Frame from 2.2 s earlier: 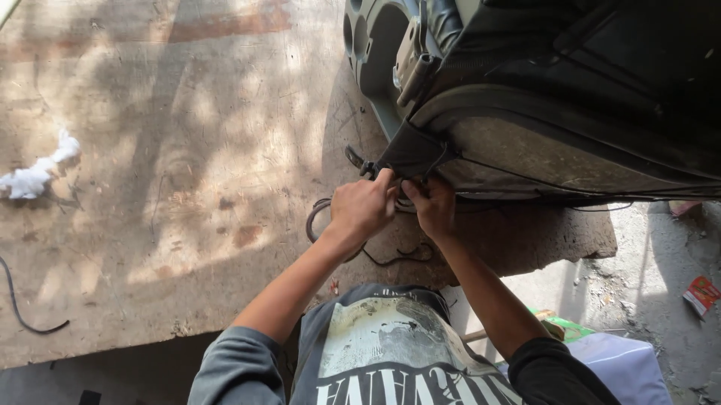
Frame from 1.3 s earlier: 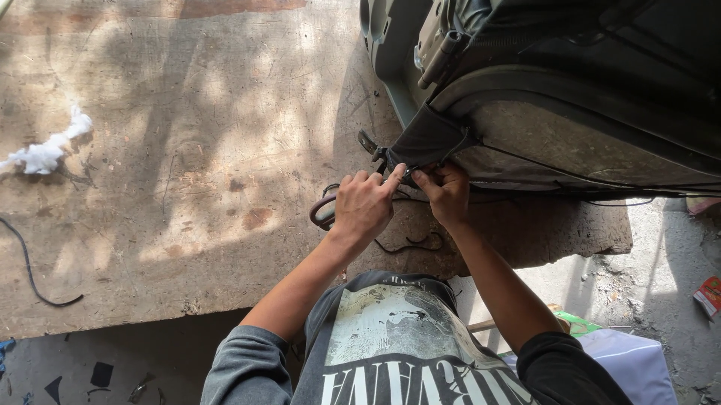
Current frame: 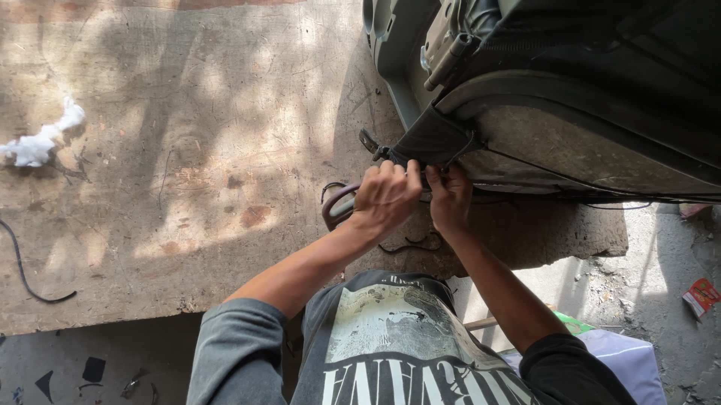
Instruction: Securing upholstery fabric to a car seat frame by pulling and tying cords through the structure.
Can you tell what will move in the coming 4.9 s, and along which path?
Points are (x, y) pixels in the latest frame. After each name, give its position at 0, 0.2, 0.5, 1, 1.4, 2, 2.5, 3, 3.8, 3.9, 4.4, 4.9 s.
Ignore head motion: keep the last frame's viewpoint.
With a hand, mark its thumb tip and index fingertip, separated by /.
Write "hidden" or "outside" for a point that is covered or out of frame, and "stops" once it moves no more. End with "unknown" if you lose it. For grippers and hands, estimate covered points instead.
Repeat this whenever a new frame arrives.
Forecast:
scissors with maroon and grey handles: (347, 204) (353, 196) (331, 193) (326, 194) (329, 205) (337, 198) (341, 209) (328, 232) stops
black tying cord: (434, 171) (437, 166) (422, 170) (419, 177) (416, 175) (429, 172) (428, 182) (429, 188) (454, 190) (454, 196) (469, 210) (498, 204)
left hand: (406, 179)/(410, 171) (413, 177)/(411, 180) (404, 177)/(401, 165) (396, 186)/(403, 175) (388, 189)/(399, 177) (400, 187)/(404, 178) (370, 202)/(373, 182) (423, 185)/(425, 185) (468, 203)/(478, 214) (470, 209)/(462, 204) (437, 200)/(449, 208) (417, 167)/(415, 167)
right hand: (432, 164)/(428, 173) (431, 168)/(426, 175) (425, 167)/(422, 172) (423, 175)/(420, 182) (426, 173)/(426, 183) (428, 168)/(424, 175) (429, 178)/(422, 185) (428, 189)/(434, 207) (457, 200)/(456, 203) (463, 200)/(454, 191) (512, 215)/(505, 198) (590, 198)/(581, 201)

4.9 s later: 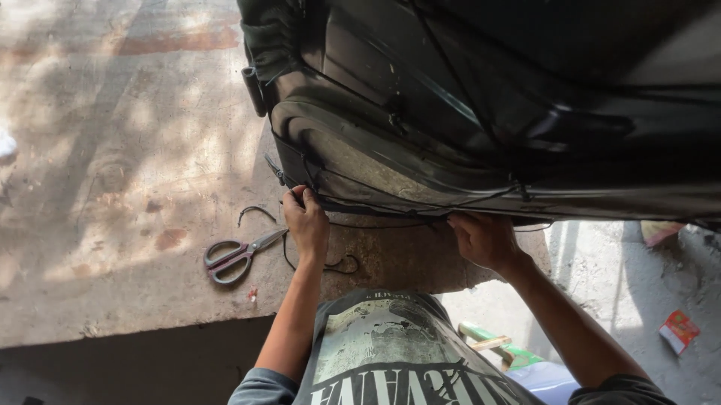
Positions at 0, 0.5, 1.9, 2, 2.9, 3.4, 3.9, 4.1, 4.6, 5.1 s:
black tying cord: (377, 225) (388, 230) (363, 223) (336, 215) (324, 241) (338, 259) (339, 203) (356, 199) (377, 200) (353, 211)
left hand: (305, 190)/(307, 190) (321, 204)/(334, 208) (356, 201)/(360, 214) (345, 208)/(353, 217) (330, 297)/(346, 304) (325, 336)/(337, 337) (328, 212)/(329, 209) (356, 198)/(364, 197) (383, 194)/(389, 190) (349, 212)/(353, 209)
right hand: (455, 218)/(449, 222) (437, 224)/(433, 221) (367, 240)/(358, 234) (337, 215)/(329, 212) (316, 194)/(334, 187) (321, 188)/(332, 189) stops

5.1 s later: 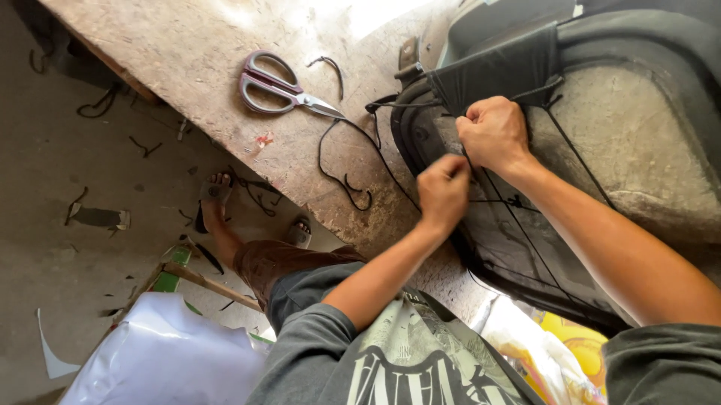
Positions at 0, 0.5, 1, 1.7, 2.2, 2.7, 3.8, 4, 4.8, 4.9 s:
scissors with maroon and grey handles: (287, 93) (287, 93) (287, 93) (287, 93) (287, 93) (287, 93) (297, 105) (324, 98) (386, 98) (391, 95)
black tying cord: (469, 164) (416, 108) (417, 122) (456, 158) (446, 138) (414, 96) (439, 131) (443, 133) (425, 139) (428, 139)
left hand: (465, 162)/(472, 163) (334, 42)/(339, 54) (361, 103)/(374, 88) (469, 165)/(471, 157) (437, 139)/(447, 142) (356, 5)/(358, 24) (267, 107)/(272, 93) (316, 114)/(309, 87) (378, 94)/(382, 83) (384, 85)/(387, 77)
right hand: (466, 122)/(468, 135) (465, 119)/(482, 138) (457, 115)/(469, 133) (456, 141)/(456, 145) (459, 132)/(465, 145) (455, 138)/(460, 150) (424, 136)/(414, 146) (432, 131)/(422, 142) (416, 143)/(398, 152) (420, 143)/(406, 151)

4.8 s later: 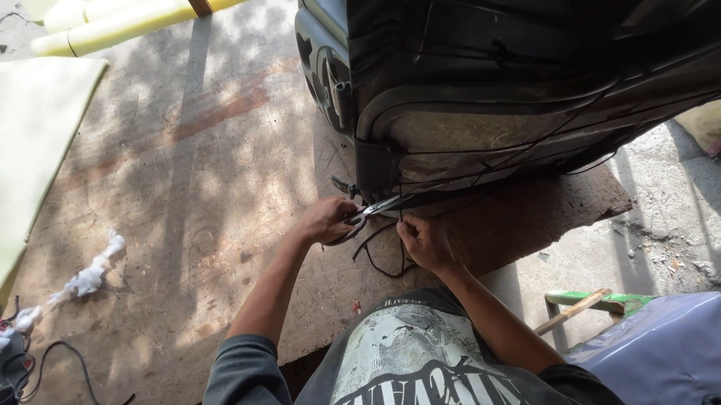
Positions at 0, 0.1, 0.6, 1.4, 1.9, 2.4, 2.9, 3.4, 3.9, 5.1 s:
scissors with maroon and grey handles: (364, 214) (363, 210) (358, 216) (328, 280) (346, 271) stops
black tying cord: (401, 214) (402, 214) (403, 223) (427, 163) (475, 159) (539, 135) (560, 131) (578, 123) (562, 139) (484, 137)
left hand: (357, 233)/(351, 222) (353, 227)/(349, 219) (345, 235)/(342, 231) (387, 225)/(382, 215) (468, 168)/(463, 154) (503, 125)/(511, 104) (538, 133)/(554, 117) (559, 127)/(575, 109) (553, 157)/(554, 123) (440, 134)/(431, 147)
right hand: (401, 224)/(402, 236) (401, 223)/(403, 233) (402, 247)/(404, 243) (431, 159)/(434, 177) (487, 172)/(489, 170) (567, 133)/(579, 111) (579, 129)/(575, 112) (593, 124)/(573, 113) (556, 153)/(569, 140) (540, 157)/(544, 173)

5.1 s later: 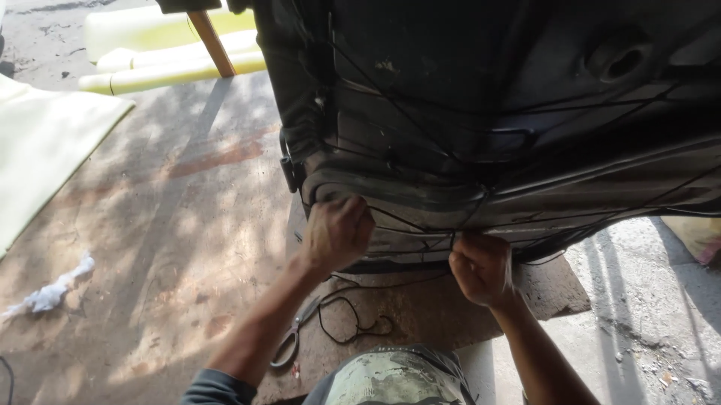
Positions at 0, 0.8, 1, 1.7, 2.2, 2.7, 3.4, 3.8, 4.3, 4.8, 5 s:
black tying cord: (408, 224) (469, 265) (451, 248) (464, 236) (457, 240) (452, 247) (439, 241) (446, 239) (455, 236) (446, 240) (469, 227)
left hand: (370, 215)/(363, 225) (488, 308)/(480, 319) (456, 284)/(448, 278) (502, 266)/(495, 271) (531, 274)/(522, 293) (451, 311)/(464, 325) (416, 255)/(424, 238) (428, 249)/(436, 235) (440, 240)/(442, 234) (437, 248)/(436, 241) (499, 267)/(494, 252)
right hand: (454, 251)/(458, 266) (509, 344)/(513, 368) (486, 258)/(486, 259) (487, 256)/(477, 232) (457, 241)/(463, 231) (445, 242)/(452, 239) (448, 239)/(451, 240) (452, 240)/(453, 237) (454, 238)/(459, 231) (454, 232)/(455, 229) (479, 233)/(468, 221)

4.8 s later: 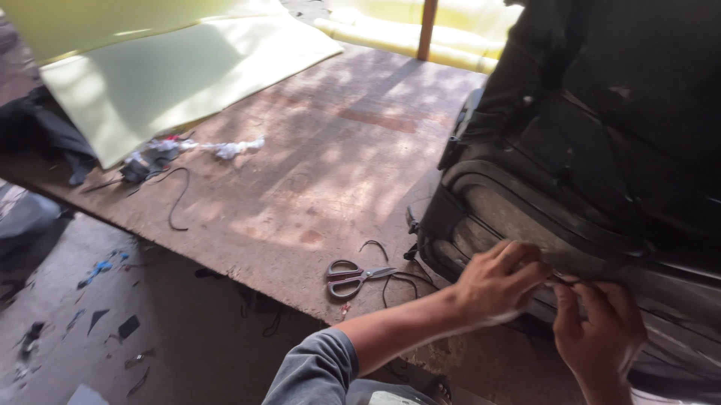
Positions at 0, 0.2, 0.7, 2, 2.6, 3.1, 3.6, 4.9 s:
black tying cord: (554, 279) (587, 281) (551, 288) (534, 286) (574, 286) (599, 294) (622, 316) (622, 316)
left hand: (543, 278)/(547, 271) (596, 335)/(599, 320) (520, 287)/(530, 291) (546, 274)/(556, 276) (557, 298)/(569, 290) (566, 319)/(578, 314) (393, 263)/(393, 254) (399, 248)/(397, 256)
right hand: (566, 279)/(568, 278) (589, 300)/(585, 282) (569, 289)/(564, 275) (566, 285)/(566, 277) (575, 295)/(579, 286) (577, 275)/(588, 284) (482, 294)/(480, 288) (424, 241)/(437, 227)

